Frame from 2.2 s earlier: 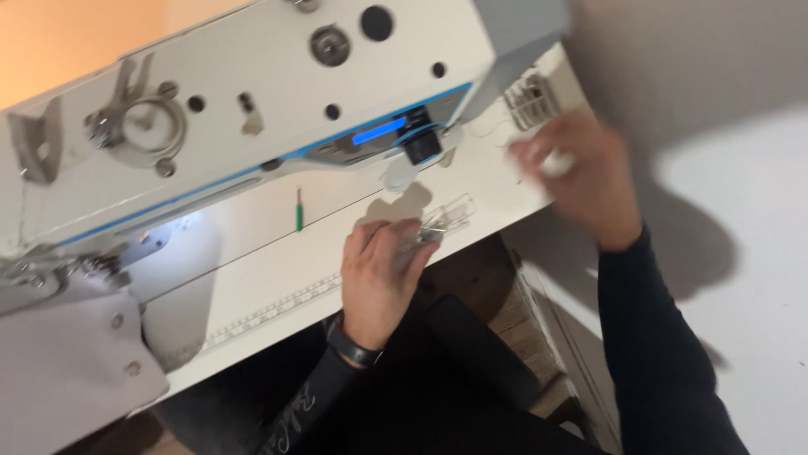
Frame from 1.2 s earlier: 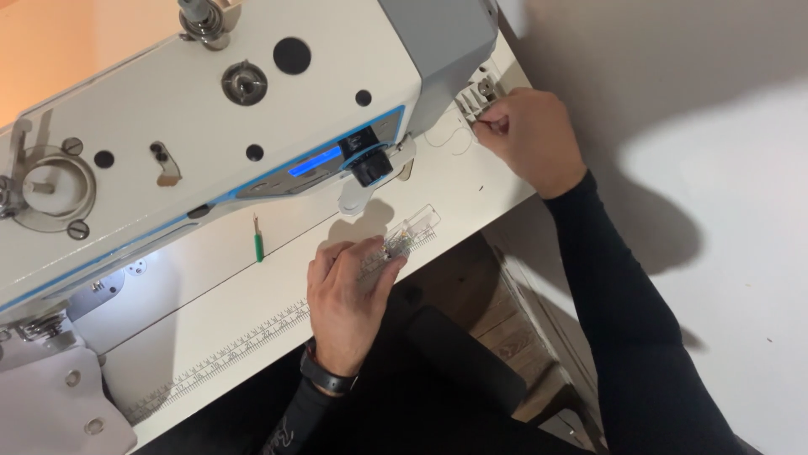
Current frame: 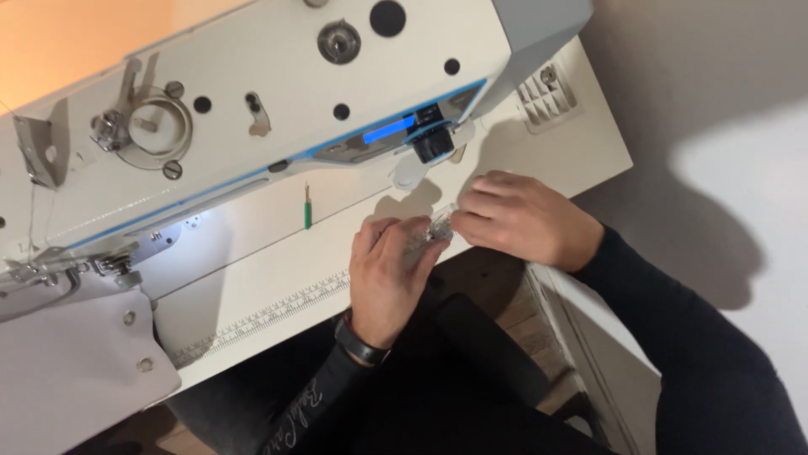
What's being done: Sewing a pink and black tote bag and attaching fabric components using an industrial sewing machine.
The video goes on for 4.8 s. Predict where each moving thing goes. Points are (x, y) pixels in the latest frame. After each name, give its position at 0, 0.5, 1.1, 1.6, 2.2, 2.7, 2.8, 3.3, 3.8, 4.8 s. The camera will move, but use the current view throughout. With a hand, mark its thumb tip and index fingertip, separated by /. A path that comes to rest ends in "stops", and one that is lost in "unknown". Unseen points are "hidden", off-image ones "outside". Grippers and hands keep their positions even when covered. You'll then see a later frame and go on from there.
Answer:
left hand: (444, 244)/(424, 222) (442, 245)/(423, 224) (441, 248)/(422, 224) (439, 246)/(421, 222) (431, 261)/(409, 230) (565, 91)/(570, 77) (562, 88)/(563, 79) (570, 80)/(582, 69) (572, 80)/(573, 74) (394, 278)/(380, 251)
right hand: (468, 236)/(462, 224) (559, 123)/(554, 118) (571, 93)/(547, 79) (570, 92)/(576, 117) (595, 97)/(579, 90) (613, 74)/(604, 54) (619, 70)/(608, 51) (615, 63)/(605, 51) (616, 64)/(608, 50) (473, 228)/(467, 180)

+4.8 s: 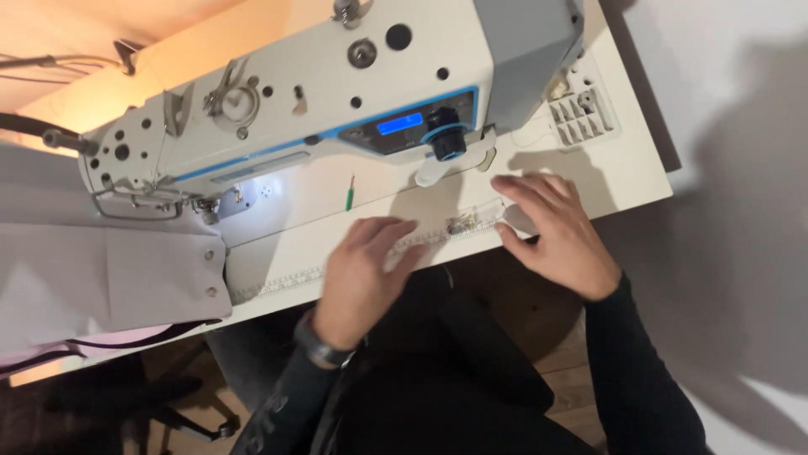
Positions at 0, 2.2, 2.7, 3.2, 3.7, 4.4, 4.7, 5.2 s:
pink, white and black tote bag: (95, 278) (95, 278) (95, 278) (95, 278) (95, 278) (95, 278) (95, 278) (92, 337)
left hand: (420, 249)/(412, 226) (113, 437)/(105, 431) outside outside outside outside outside outside

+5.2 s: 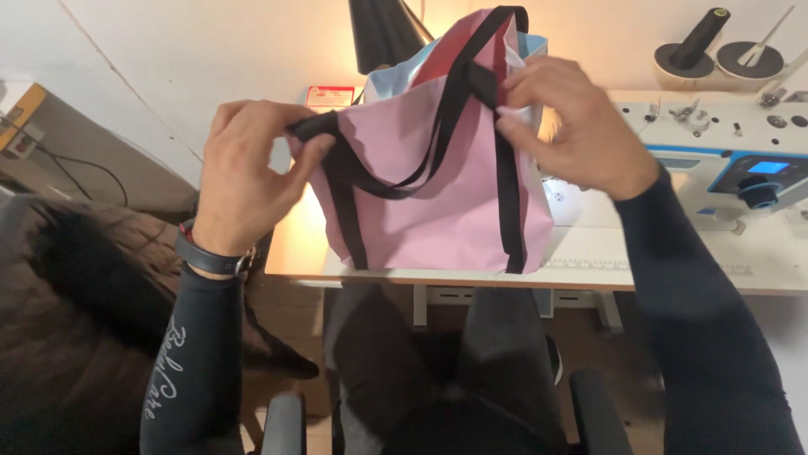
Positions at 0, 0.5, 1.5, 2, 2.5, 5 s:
pink, white and black tote bag: (429, 177) (413, 216) (401, 393) (411, 390) (443, 328) (350, 306)
left hand: (328, 143)/(308, 123) (198, 142)/(210, 166) unknown
right hand: (503, 133)/(513, 115) (612, 128)/(612, 138) outside outside (591, 325)/(598, 312) (526, 452)/outside

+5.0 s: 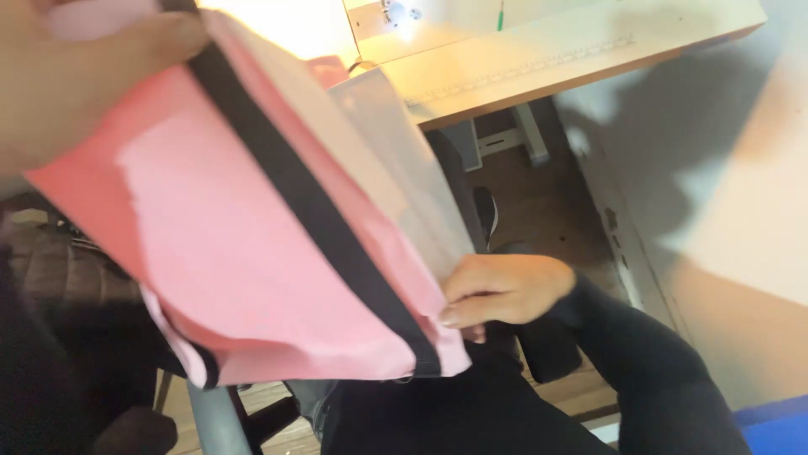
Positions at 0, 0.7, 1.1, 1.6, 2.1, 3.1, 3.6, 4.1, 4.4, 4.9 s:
pink, white and black tote bag: (252, 221) (406, 266) (423, 246) (424, 259) (417, 262) (409, 255) (398, 246) (401, 261) (401, 255) (408, 250)
left hand: (108, 49)/(108, 52) (444, 99)/(446, 90) (442, 125)/(432, 126) (398, 113)/(418, 91) (398, 154)/(405, 131) (385, 121)/(398, 136) (337, 54)/outside (260, 16)/(247, 14) (388, 126)/(373, 113) (375, 148)/(355, 142)
right hand: (448, 319)/(457, 340) (569, 342)/(565, 367) (532, 133)/(520, 123) (451, 116)/(450, 122) (469, 117)/(472, 118) (449, 101)/(449, 105) (447, 85)/(449, 92) (440, 92)/(440, 99) (433, 99)/(434, 104) (445, 107)/(448, 112)

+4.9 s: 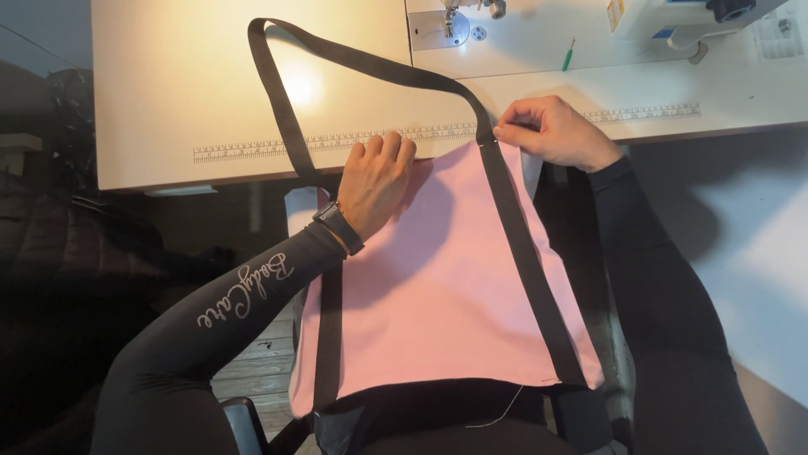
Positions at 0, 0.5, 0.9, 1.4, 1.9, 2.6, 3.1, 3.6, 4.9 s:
pink, white and black tote bag: (436, 278) (436, 284) (416, 268) (394, 238) (413, 243) (413, 254) (446, 229) (445, 231) (452, 204)
left hand: (419, 167)/(399, 158) (405, 193)/(371, 201) (370, 144)/(351, 158) (369, 88)/(340, 90) (446, 144)/(449, 101) (448, 148)/(464, 102) (433, 143)/(454, 92) (444, 137)/(458, 86) (455, 131)/(438, 68)
right hand: (499, 134)/(499, 138) (501, 135)/(492, 136) (494, 124)/(491, 126) (482, 98)/(485, 94) (478, 97)/(484, 89) (542, 262)/(535, 228) (596, 199)/(582, 151) (613, 179)/(554, 144) (495, 147)/(457, 100)

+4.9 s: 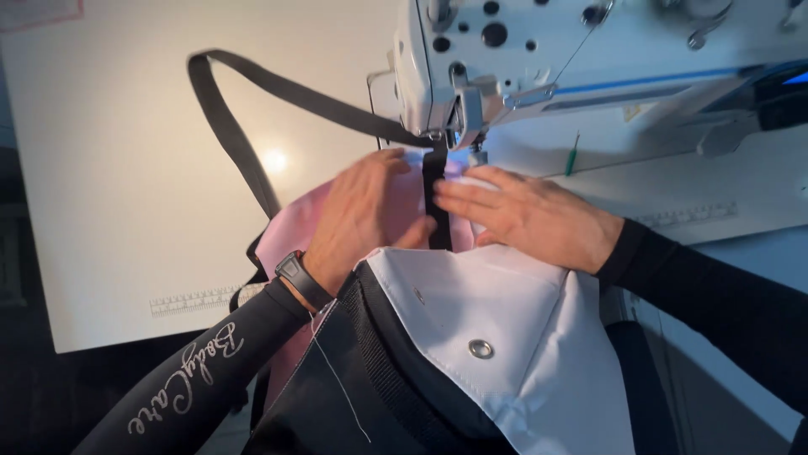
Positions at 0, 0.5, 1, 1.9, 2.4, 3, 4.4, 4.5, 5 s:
pink, white and black tote bag: (436, 322) (435, 326) (430, 332) (429, 329) (423, 332) (423, 341) (409, 344) stops
left hand: (434, 232)/(407, 160) (377, 165)/(352, 103) (424, 229)/(412, 159) (413, 218)/(412, 164) (408, 225)/(408, 165) (402, 173)/(406, 143) (401, 245)/(400, 190) (409, 251)/(397, 189) (402, 245)/(392, 183)
right hand: (484, 243)/(434, 192) (483, 250)/(437, 204) (477, 249)/(434, 207) (476, 256)/(423, 204) (469, 258)/(434, 194) (470, 267)/(431, 209) (460, 263)/(422, 203) stops

